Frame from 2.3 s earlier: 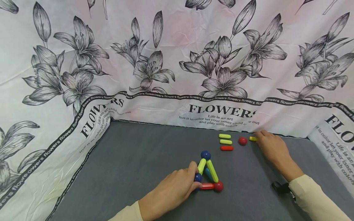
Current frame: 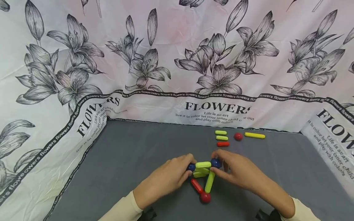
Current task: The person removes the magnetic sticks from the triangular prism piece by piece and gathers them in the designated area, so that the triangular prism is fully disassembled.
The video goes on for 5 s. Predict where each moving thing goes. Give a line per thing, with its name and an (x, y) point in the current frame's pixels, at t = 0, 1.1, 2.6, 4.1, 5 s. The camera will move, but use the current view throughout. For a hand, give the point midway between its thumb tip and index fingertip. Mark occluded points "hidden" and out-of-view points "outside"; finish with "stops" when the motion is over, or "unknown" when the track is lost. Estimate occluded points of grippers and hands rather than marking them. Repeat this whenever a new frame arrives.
blue magnetic ball: (216, 163) (216, 165) (218, 168) (241, 147) (241, 146)
right hand: (213, 165) (211, 167) (212, 170) (242, 146) (243, 145)

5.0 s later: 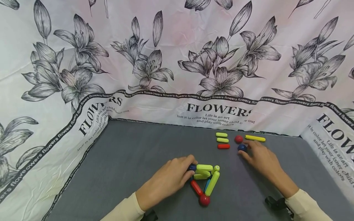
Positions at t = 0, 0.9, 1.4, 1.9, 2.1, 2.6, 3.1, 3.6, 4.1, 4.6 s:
short lime-green magnetic stick: (205, 167) (205, 167) (205, 167) (204, 168) (203, 168) (204, 168) (218, 161) (231, 154) (229, 155) (226, 154)
right hand: (243, 147) (215, 165) (205, 169) (200, 170) (199, 169) (201, 169) (213, 162) (232, 155) (230, 156) (228, 155)

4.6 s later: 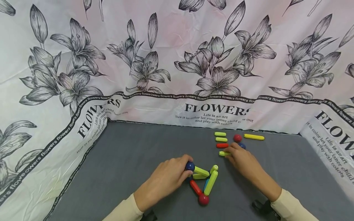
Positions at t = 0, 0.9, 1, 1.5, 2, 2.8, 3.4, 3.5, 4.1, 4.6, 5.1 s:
short lime-green magnetic stick: (214, 169) (214, 169) (214, 169) (214, 169) (214, 169) (213, 169) (214, 169) (214, 168) (219, 166) (229, 160) (226, 159)
right hand: (227, 154) (225, 153) (225, 154) (219, 165) (217, 172) (216, 173) (214, 173) (214, 173) (217, 168) (227, 160) (230, 162)

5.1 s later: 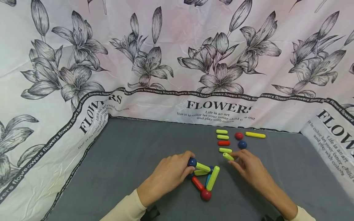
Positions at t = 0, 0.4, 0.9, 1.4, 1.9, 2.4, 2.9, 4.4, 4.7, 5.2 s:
right hand: (232, 159) (231, 159) (232, 160) (231, 159) (231, 159) (223, 171) (214, 182) (208, 190) (207, 190) (214, 182)

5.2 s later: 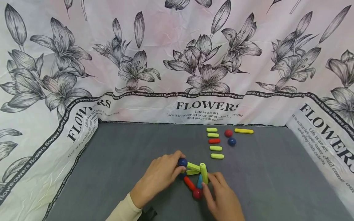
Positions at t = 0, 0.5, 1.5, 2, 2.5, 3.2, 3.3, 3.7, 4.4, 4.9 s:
long lime-green magnetic stick: (204, 174) (223, 164) (252, 145) (248, 138) (245, 138) stops
right hand: (204, 179) (230, 170) (262, 147) (257, 138) (254, 138) (253, 138) (253, 138) (254, 137) (253, 132) (238, 134)

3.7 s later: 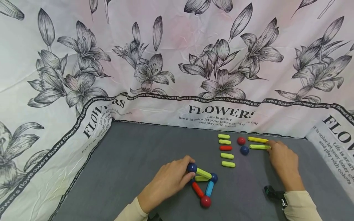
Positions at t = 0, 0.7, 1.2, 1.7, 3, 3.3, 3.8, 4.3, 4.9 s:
magnetic stick-and-ball structure: (203, 184) (203, 185) (204, 185) (205, 185) (195, 189) stops
blue magnetic ball: (192, 168) (192, 168) (193, 167) (194, 168) (205, 171) (204, 171) (203, 172) (205, 173) (206, 172)
left hand: (197, 168) (196, 174) (196, 174) (197, 177) stops
right hand: (269, 146) (269, 141) (252, 142) (226, 164) (204, 174) stops

